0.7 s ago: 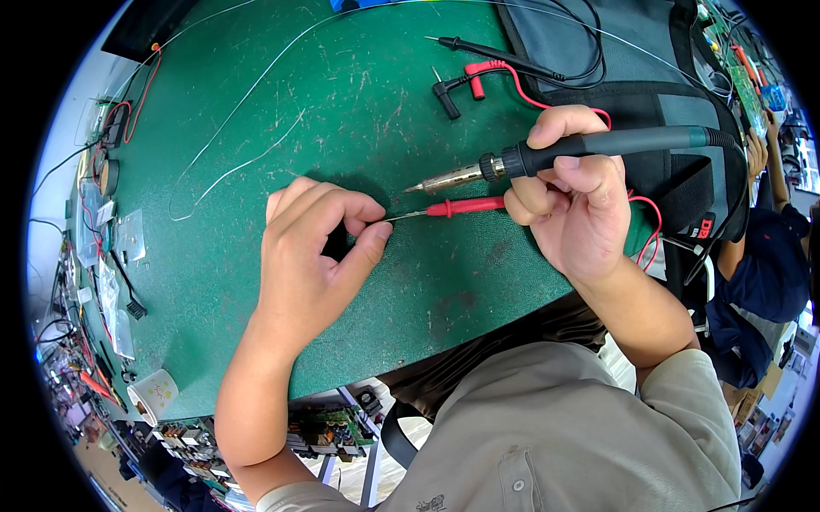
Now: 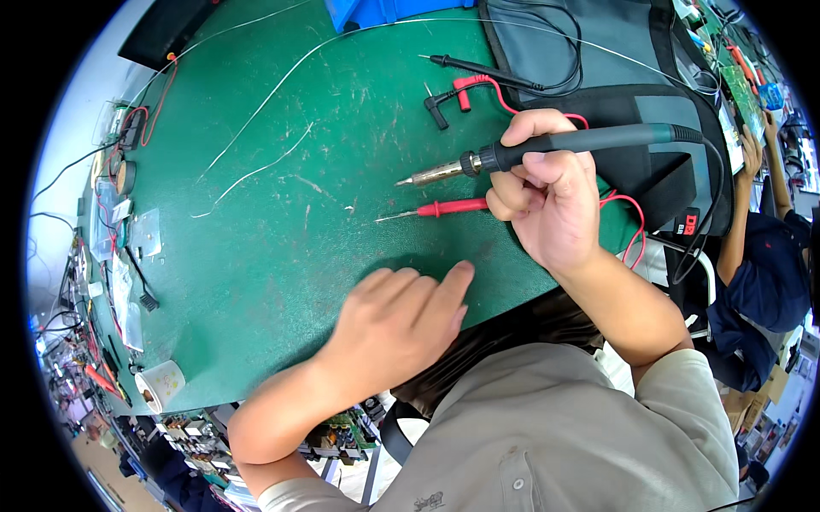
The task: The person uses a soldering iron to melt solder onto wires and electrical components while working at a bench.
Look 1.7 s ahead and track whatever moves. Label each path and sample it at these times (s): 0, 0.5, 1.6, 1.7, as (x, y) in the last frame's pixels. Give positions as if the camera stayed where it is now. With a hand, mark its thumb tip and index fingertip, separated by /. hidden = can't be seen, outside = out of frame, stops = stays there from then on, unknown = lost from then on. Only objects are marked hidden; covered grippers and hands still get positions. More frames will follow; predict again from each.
soldering iron with gray-teal handle: (545, 148) (549, 138) (619, 107) (619, 108)
left hand: (449, 308)/(464, 268) (474, 248)/(469, 193) (476, 215)/(479, 186) (475, 215)/(478, 187)
right hand: (531, 156)/(514, 139) (526, 147)/(513, 130) (623, 104)/(611, 83) (627, 106)/(615, 85)

